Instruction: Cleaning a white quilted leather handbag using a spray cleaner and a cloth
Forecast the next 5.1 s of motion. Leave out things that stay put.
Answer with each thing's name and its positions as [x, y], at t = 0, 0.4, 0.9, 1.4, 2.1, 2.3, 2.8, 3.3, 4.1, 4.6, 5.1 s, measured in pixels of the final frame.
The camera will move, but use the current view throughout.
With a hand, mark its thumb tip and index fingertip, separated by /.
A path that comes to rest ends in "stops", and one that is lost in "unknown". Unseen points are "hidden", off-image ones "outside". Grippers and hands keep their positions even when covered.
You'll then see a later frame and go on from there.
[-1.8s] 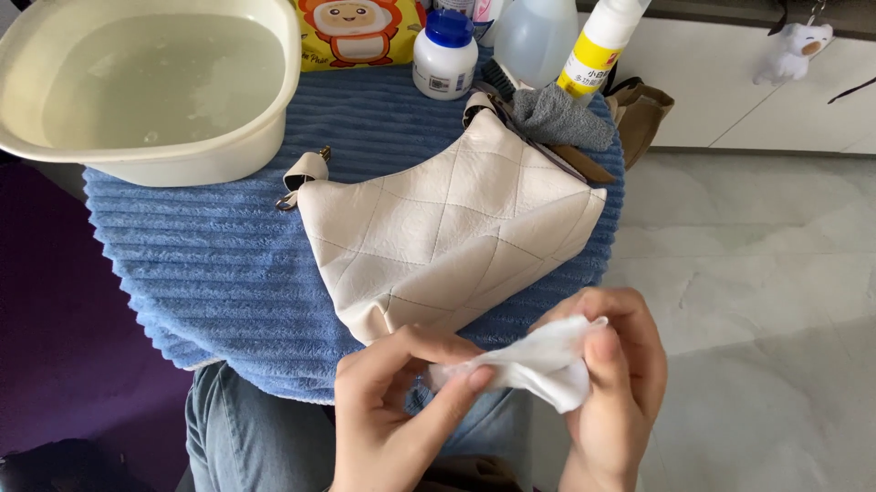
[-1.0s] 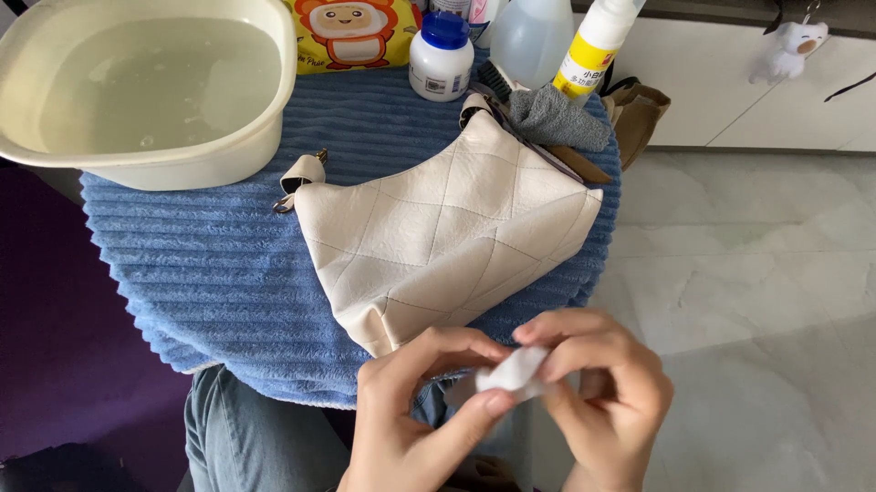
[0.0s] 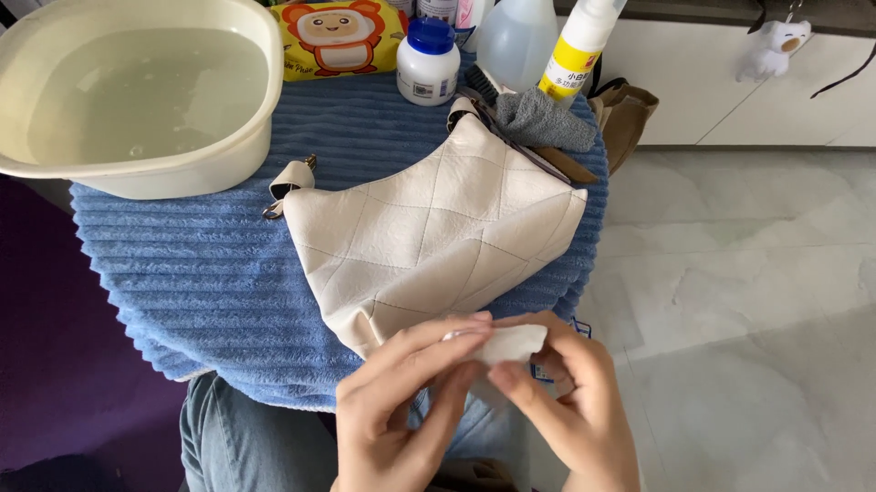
white cleaning wipe: [506, 347] [490, 355] [500, 394] [526, 356] [431, 281] [526, 229] [501, 246] [412, 275] [530, 208] [527, 205] [493, 264]
left hand: [468, 384]/[487, 338] [463, 388]/[411, 271] [451, 377]/[486, 350] [463, 387]/[462, 365] [393, 331]/[377, 288] [392, 333]/[383, 294] [389, 331]/[382, 290] [384, 336]/[376, 291] [388, 328]/[380, 298] [385, 331]/[375, 301] [376, 323]/[363, 296]
right hand: [496, 373]/[489, 335] [507, 381]/[514, 343] [524, 400]/[543, 427] [529, 357]/[529, 326] [419, 375]/[416, 299] [482, 308]/[521, 227] [467, 315]/[503, 236] [391, 366]/[390, 291] [522, 236]/[519, 201] [494, 267]/[536, 160] [440, 379]/[445, 275]

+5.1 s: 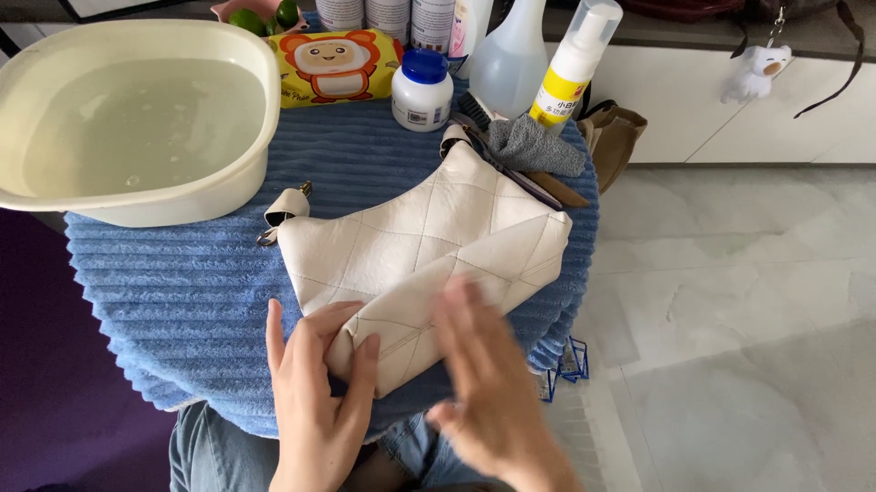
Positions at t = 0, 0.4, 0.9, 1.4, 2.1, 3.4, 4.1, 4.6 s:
white cleaning wipe: [486, 288] [512, 284] [540, 280] [376, 376] [432, 262] [355, 352] [555, 256] [597, 245]
left hand: [372, 348]/[359, 322] [373, 345]/[354, 321] [372, 343]/[355, 324] [342, 340]/[350, 326] [347, 348]/[357, 319] [363, 370]/[347, 362] [361, 367]/[351, 362] [239, 329]/[237, 273]
right hand: [437, 405]/[440, 299] [426, 400]/[474, 292] [529, 301]/[544, 235] [387, 414]/[376, 397] [422, 315]/[412, 290] [344, 367]/[345, 321] [567, 231]/[550, 227] [621, 211]/[579, 238]

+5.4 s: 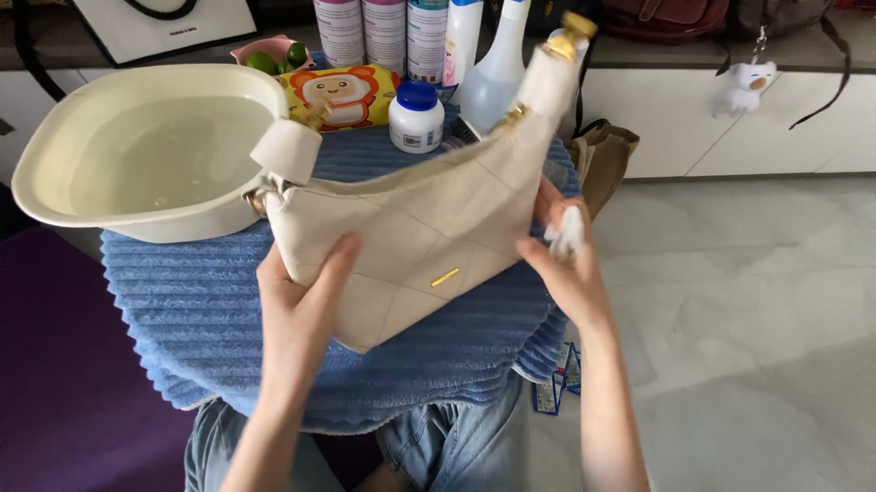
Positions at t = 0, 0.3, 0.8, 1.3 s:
white cleaning wipe: [565, 232] [535, 223] hidden hidden
white quilted leather handbag: [418, 239] [406, 242] [403, 236] [395, 242]
left hand: [352, 247]/[341, 236] [314, 236]/[321, 236] [314, 244]/[322, 244] [309, 246]/[319, 242]
right hand: [529, 236]/[549, 227] [528, 227]/[536, 208] [360, 354]/[343, 339] [457, 273]/[448, 243]

